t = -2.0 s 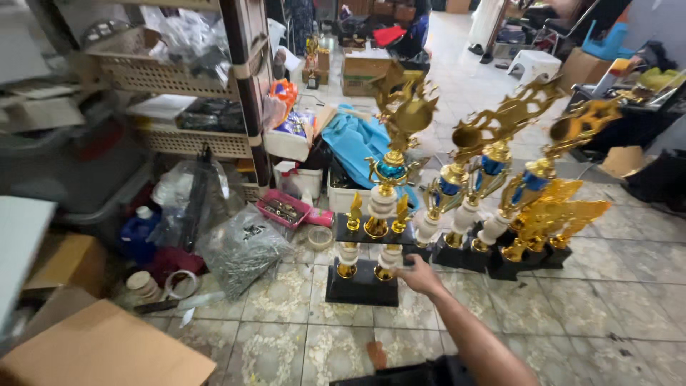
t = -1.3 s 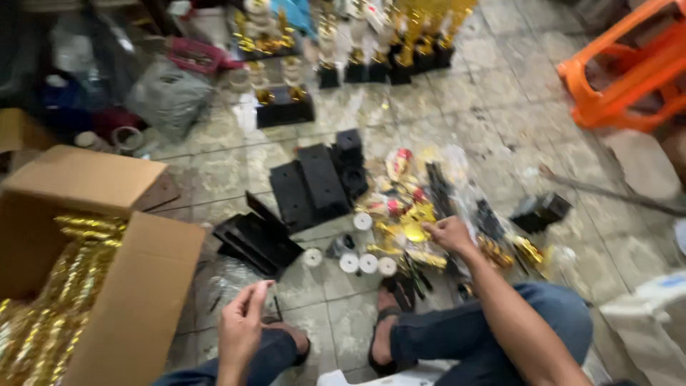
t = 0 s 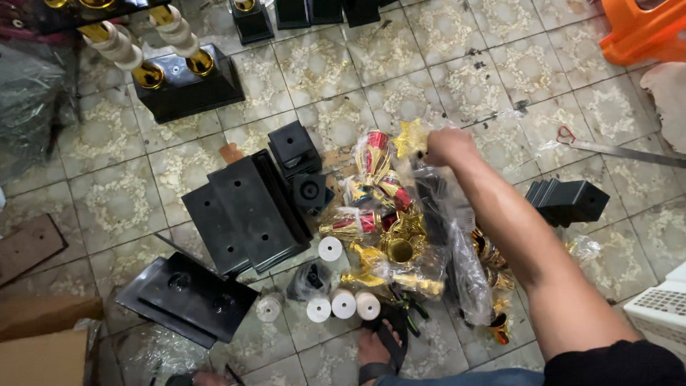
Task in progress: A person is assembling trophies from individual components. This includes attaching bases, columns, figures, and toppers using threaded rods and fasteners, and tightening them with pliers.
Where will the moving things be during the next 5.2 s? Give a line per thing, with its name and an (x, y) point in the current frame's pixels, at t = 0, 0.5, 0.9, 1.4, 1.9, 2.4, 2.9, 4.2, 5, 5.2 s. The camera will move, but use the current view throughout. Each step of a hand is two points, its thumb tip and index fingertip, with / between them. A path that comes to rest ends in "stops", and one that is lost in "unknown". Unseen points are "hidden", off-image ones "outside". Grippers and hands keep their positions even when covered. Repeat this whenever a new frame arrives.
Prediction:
pair of long black rods: hidden (441, 210) (481, 133) (419, 325) (644, 269) (498, 276) (505, 292) stops
left hand: (401, 332)/(392, 319) (401, 331)/(390, 318) outside outside outside (307, 384)/(306, 378) (379, 332)/(384, 325) (378, 323)/(393, 314) (367, 322)/(388, 316) (367, 324)/(387, 318)
right hand: (430, 167)/(440, 168) (421, 150)/(424, 151) (498, 56)/(511, 38) outside outside (480, 195)/(474, 193) (536, 254)/(530, 251) (514, 237)/(514, 231) (519, 242)/(512, 247) (513, 241)/(505, 243)

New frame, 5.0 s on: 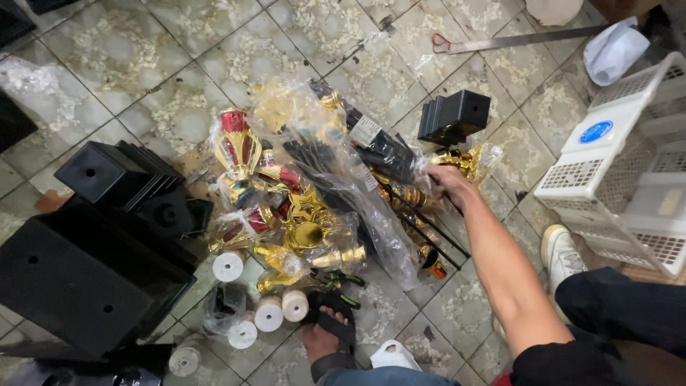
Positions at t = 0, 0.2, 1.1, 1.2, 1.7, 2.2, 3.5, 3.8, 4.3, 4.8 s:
black threaded rod: hidden hidden (511, 189) (541, 161) outside outside outside outside outside hidden
black threaded rod: hidden hidden (604, 187) (573, 213) outside outside outside outside outside outside
flat black three-hole plate: (48, 347) (48, 347) (48, 347) (48, 347) (48, 347) (48, 347) (149, 374) outside outside outside
left hand: (305, 314)/(324, 298) (306, 315)/(325, 300) outside/(277, 370) outside outside outside outside outside outside outside
right hand: (420, 175)/(416, 183) (416, 175)/(411, 180) (574, 201)/(582, 207) (612, 173)/(618, 184) outside outside outside outside outside outside

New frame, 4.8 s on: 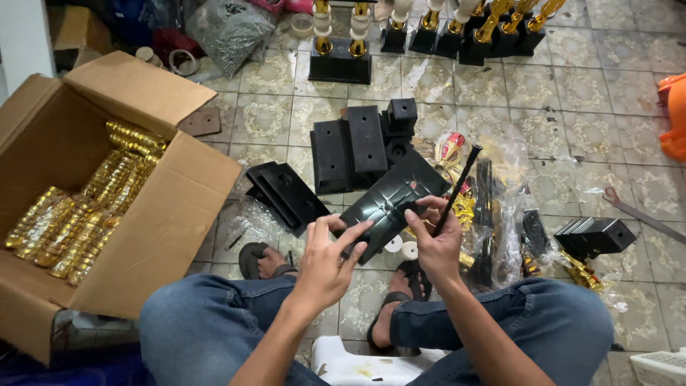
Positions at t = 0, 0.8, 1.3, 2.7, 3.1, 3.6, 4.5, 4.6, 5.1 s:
black threaded rod: hidden hidden hidden (304, 245) (304, 233) (299, 216) (288, 182) (299, 193) (309, 223)
black threaded rod: (453, 198) (410, 202) (518, 198) (357, 209) (347, 211) (351, 176) (364, 183) (373, 189) (368, 224)
flat black three-hole plate: (390, 204) (359, 226) (368, 238) (366, 241) (368, 242) (360, 243) (348, 242) (356, 246) (336, 262)
left hand: (363, 249)/(368, 230) (354, 253)/(349, 247) (358, 266)/(353, 262) (356, 273)/(349, 272) (347, 277)/(338, 282) (329, 281)/(325, 275) (318, 265)/(322, 257) (313, 259)/(323, 252) (329, 285)/(318, 254)
right hand: (410, 218)/(420, 207) (395, 219)/(400, 206) (503, 191)/(485, 216) (414, 212)/(391, 214) (412, 233)/(407, 198) (396, 254)/(389, 223) (381, 255)/(383, 231) (393, 258)/(384, 216) (354, 265)/(353, 259)

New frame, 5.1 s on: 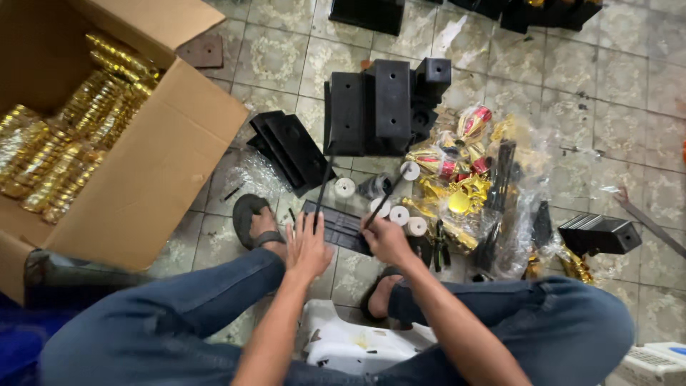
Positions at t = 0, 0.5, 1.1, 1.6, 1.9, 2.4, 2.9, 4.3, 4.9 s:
black threaded rod: (324, 188) (324, 249) (327, 258) (327, 258) (327, 258) (327, 258) (327, 258) (327, 258) hidden
black threaded rod: (386, 196) (371, 249) (367, 247) (367, 247) (367, 247) hidden hidden hidden hidden
gold flared column piece: hidden hidden hidden hidden (469, 235) (435, 222) (395, 224) (340, 229) (323, 233)
gold flared column piece: hidden hidden hidden hidden hidden (443, 241) (403, 247) (378, 246) (390, 247)
gold cup-shaped sleeve: hidden hidden hidden hidden hidden (450, 257) (409, 271) (373, 281) (390, 278)
small clear plastic wrapper: hidden hidden hidden hidden (471, 238) (435, 230) (390, 227) (289, 211) (290, 229)
left hand: (332, 253)/(323, 219) (337, 268)/(323, 243) (351, 277)/(343, 243) (349, 272)/(345, 241) (355, 247)/(355, 237) (422, 226)/(415, 206) (372, 190)/(393, 208) (229, 169)/(236, 187) (339, 254)/(314, 223)
right hand: (362, 236)/(362, 230) (358, 238)/(355, 242) (432, 247)/(435, 255) (450, 252)/(456, 247) (464, 252)/(469, 240) (439, 249)/(430, 211) (400, 264)/(404, 215) (382, 253)/(358, 236) (407, 247)/(376, 241)

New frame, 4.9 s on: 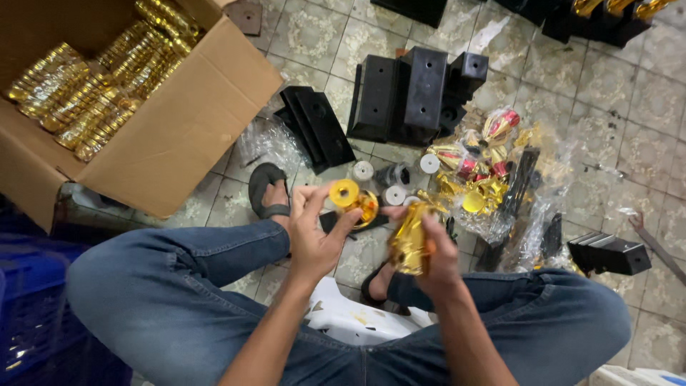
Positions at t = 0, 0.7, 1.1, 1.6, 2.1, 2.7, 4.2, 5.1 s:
gold flared column piece: (352, 200) (354, 241) (351, 236) (352, 237) (352, 241) (352, 241) (337, 226) (337, 226)
gold flared column piece: (413, 225) (475, 198) (448, 218) (424, 224) (386, 235) (369, 224) (374, 226) (464, 203)
gold cup-shaped sleeve: (408, 255) (447, 237) (427, 255) (417, 265) (389, 268) (379, 255) (384, 257) (424, 250)
small clear plastic wrapper: (312, 199) (308, 218) (308, 218) (308, 218) (308, 218) (308, 218) (308, 218) hidden
left hand: (364, 222)/(344, 190) (361, 263)/(358, 240) (359, 255)/(352, 233) (361, 255)/(353, 233) (361, 258)/(356, 236) (357, 257)/(354, 234) (356, 243)/(353, 239) (446, 267)/(426, 231)
right hand: (430, 226)/(399, 218) (478, 221)/(477, 197) (443, 234)/(430, 214) (414, 242)/(414, 232) (388, 240)/(368, 240) (376, 233)/(356, 241) (377, 238)/(369, 251) (453, 234)/(462, 218)

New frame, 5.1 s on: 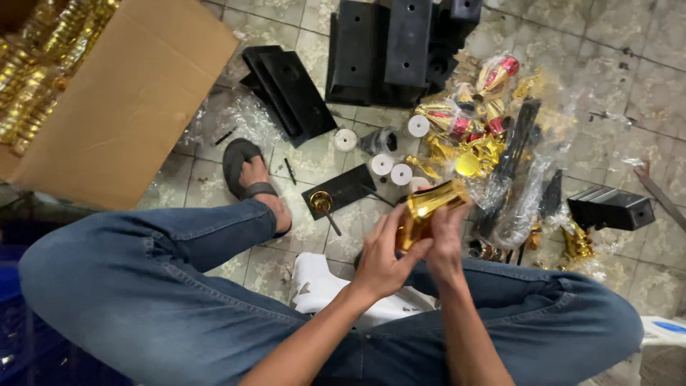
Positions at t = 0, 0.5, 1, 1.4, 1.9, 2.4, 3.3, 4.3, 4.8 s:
black threaded rod: (378, 197) (378, 197) (378, 197) (378, 197) (378, 197) (378, 197) (378, 197) (367, 180) (368, 174)
flat black three-hole plate: (339, 191) (339, 191) (339, 191) (339, 191) (339, 191) (339, 191) (339, 191) (338, 182) (336, 169)
gold flared column piece: (439, 198) (467, 190) (411, 192) (407, 188) (360, 185) (360, 185) hidden (356, 174) (362, 165)
gold cup-shaped sleeve: (409, 231) (375, 234) (367, 222) (370, 222) (385, 256) (400, 239) (336, 204) (317, 184) (317, 159)
left hand: (432, 251)/(411, 209) (383, 241)/(378, 214) (367, 212)/(377, 209) (371, 212)/(380, 209) (399, 248)/(379, 250) (341, 248)/(349, 249) (338, 227)/(326, 198) (329, 194)/(333, 194) (323, 171)/(324, 170)
right hand: (441, 212)/(452, 191) (447, 211)/(469, 193) (393, 221)/(405, 202) (389, 221)/(401, 200) (404, 225)/(412, 194) (392, 261)/(407, 229) (342, 231)/(330, 183) (368, 198)/(369, 181) (376, 205)/(381, 176)

